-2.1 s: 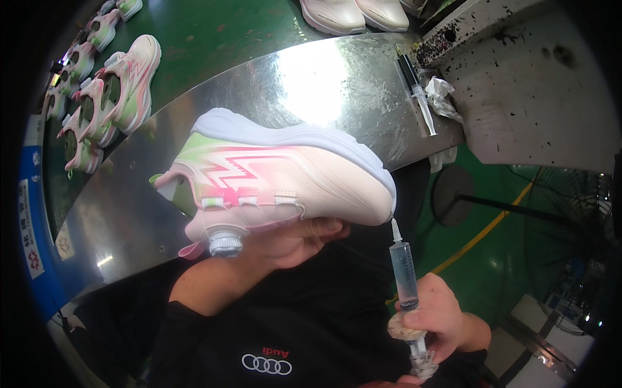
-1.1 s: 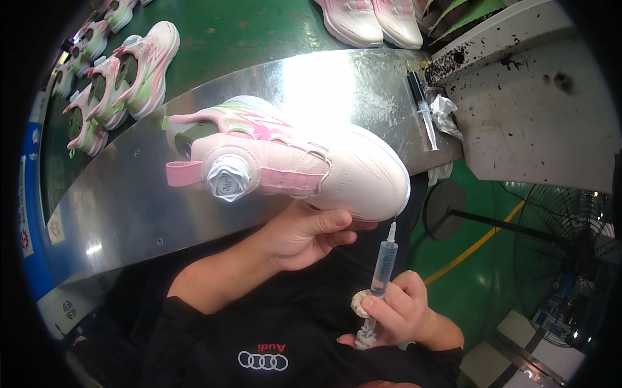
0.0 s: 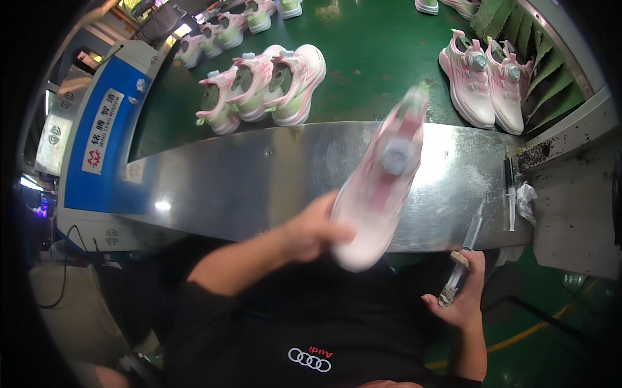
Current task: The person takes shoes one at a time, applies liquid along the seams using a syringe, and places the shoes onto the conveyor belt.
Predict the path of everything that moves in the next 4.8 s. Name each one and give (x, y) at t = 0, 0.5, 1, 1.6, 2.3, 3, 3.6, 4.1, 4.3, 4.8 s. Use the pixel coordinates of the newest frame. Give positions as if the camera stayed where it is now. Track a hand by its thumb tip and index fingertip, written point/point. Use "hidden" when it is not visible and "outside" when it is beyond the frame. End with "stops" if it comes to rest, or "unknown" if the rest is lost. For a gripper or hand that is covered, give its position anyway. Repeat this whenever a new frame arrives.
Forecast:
clear syringe with padded grips: (466, 247) (473, 234) (468, 231) (500, 214) (487, 232) (449, 251) (443, 256) (446, 251) (442, 250) (431, 262)
pink and green sneaker: (383, 179) (435, 72) stops
pink and green sneaker: (294, 84) (294, 84) (291, 82) (326, 158) (357, 178) (334, 211) (327, 213) (333, 196) (337, 187) (341, 177)
left hand: (356, 230)/(375, 195) (294, 129)/(286, 114) (280, 95)/(265, 68) (268, 169)/(268, 130) (338, 136)/(350, 105) (341, 231)/(359, 157) (341, 237)/(357, 164) (326, 204)/(341, 137) (321, 183)/(333, 124) (310, 155)/(338, 125)
right hand: (424, 296)/(463, 253) (443, 283)/(465, 240) (452, 279)/(463, 236) (535, 244)/(506, 210) (504, 314)/(496, 226) (543, 355)/(481, 259) (542, 353)/(474, 263) (517, 354)/(468, 262) (504, 348)/(460, 258) (478, 351)/(447, 270)

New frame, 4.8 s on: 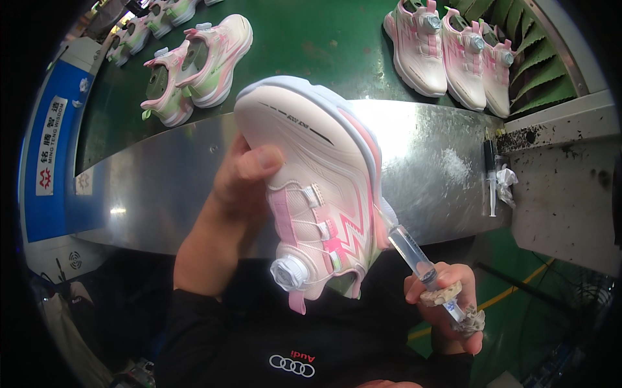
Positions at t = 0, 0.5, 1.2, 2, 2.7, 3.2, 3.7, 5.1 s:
clear syringe with padded grips: (423, 269) (415, 286) (410, 277) (390, 259) (383, 287) (421, 346) (445, 351) (420, 332)
pink and green sneaker: (316, 189) (316, 185) (309, 183) (273, 197) (304, 221) (327, 233) (354, 235) (375, 212)
left hand: (271, 157)/(303, 110) (256, 124)/(304, 107) (256, 102)/(290, 96) (202, 203)/(215, 184) (268, 309)/(285, 257) (340, 314)/(367, 279) (387, 292)/(406, 264) (415, 275)/(431, 250)
right hand: (476, 355)/(442, 278) (466, 361)/(430, 296) (452, 351)/(422, 286) (410, 348)/(397, 264) (403, 376)/(390, 296) outside/(429, 357) outside/(446, 374) (379, 372)/(404, 351)

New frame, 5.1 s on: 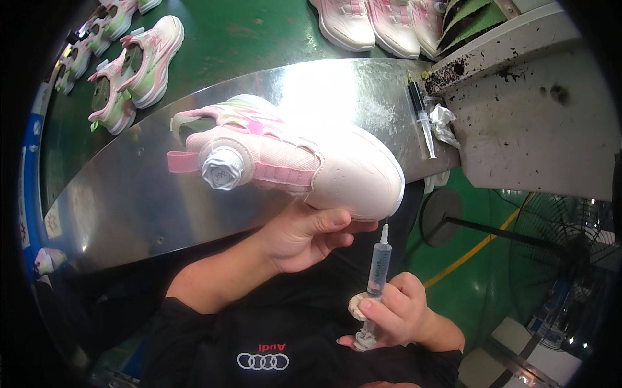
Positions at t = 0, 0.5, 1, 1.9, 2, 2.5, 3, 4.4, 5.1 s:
clear syringe with padded grips: (376, 282) (396, 294) (401, 216) (399, 305) (397, 305) (420, 306) (400, 276) (393, 199) (379, 166)
pink and green sneaker: (290, 161) (284, 164) (280, 196) (276, 199) (275, 199) (276, 200) (274, 198) (285, 29) (322, 10)
left hand: (344, 216)/(361, 191) (337, 219)/(356, 195) (320, 253)/(334, 199) (314, 253)/(323, 209) (313, 254)/(323, 212) (318, 255)/(331, 211) (318, 250)/(332, 215) (245, 78)/(264, 77) (149, 89)/(129, 66)
right hand: (346, 335)/(360, 303) (355, 352)/(380, 317) (393, 291)/(408, 214) (425, 377)/(413, 325) (424, 376)/(410, 327) (419, 366)/(424, 330) (352, 344)/(392, 305) (376, 291)/(393, 205) (364, 234)/(380, 171)

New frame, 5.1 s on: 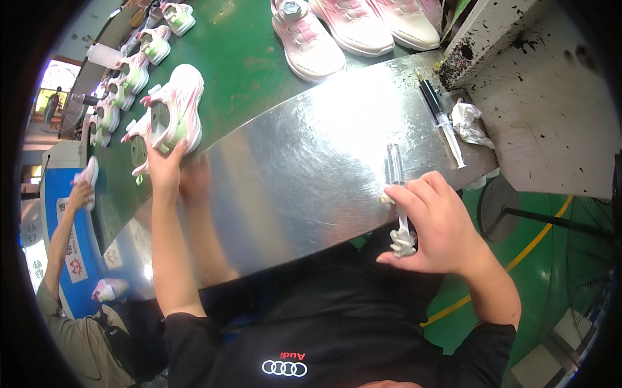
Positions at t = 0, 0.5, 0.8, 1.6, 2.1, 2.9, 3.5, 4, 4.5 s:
clear syringe with padded grips: (397, 186) (394, 180) (390, 190) (412, 197) (329, 255) (303, 262) (330, 233) (337, 233) (360, 258)
pink and green sneaker: (178, 110) (190, 145) (216, 195) (256, 190) (253, 226) (247, 236) (238, 220) (241, 204) (247, 194)
left hand: (180, 141)/(156, 125) (161, 175)/(139, 141) (224, 263)/(180, 219) (211, 165)/(213, 121) (240, 236)/(220, 169) (241, 251)/(219, 182) (212, 214)/(202, 152) (194, 181)/(213, 141) (189, 161)/(221, 134)
right hand: (389, 254)/(395, 193) (394, 247)/(391, 193) (392, 259)/(387, 200) (469, 324)/(429, 188) (503, 380)/(342, 278) outside/(310, 285) (461, 350)/(349, 241) (434, 330)/(359, 236) (439, 344)/(372, 267)

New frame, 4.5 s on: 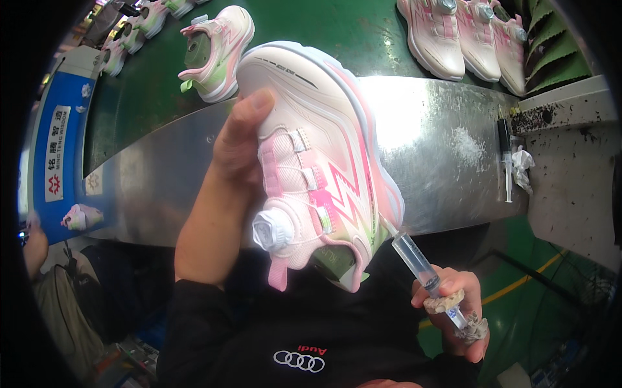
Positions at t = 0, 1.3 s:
clear syringe with padded grips: (424, 273) (408, 245)
pink and green sneaker: (319, 165) (285, 175)
left hand: (260, 93)/(309, 78) (216, 151)/(235, 132)
right hand: (476, 365)/(440, 286) (434, 340)/(414, 256)

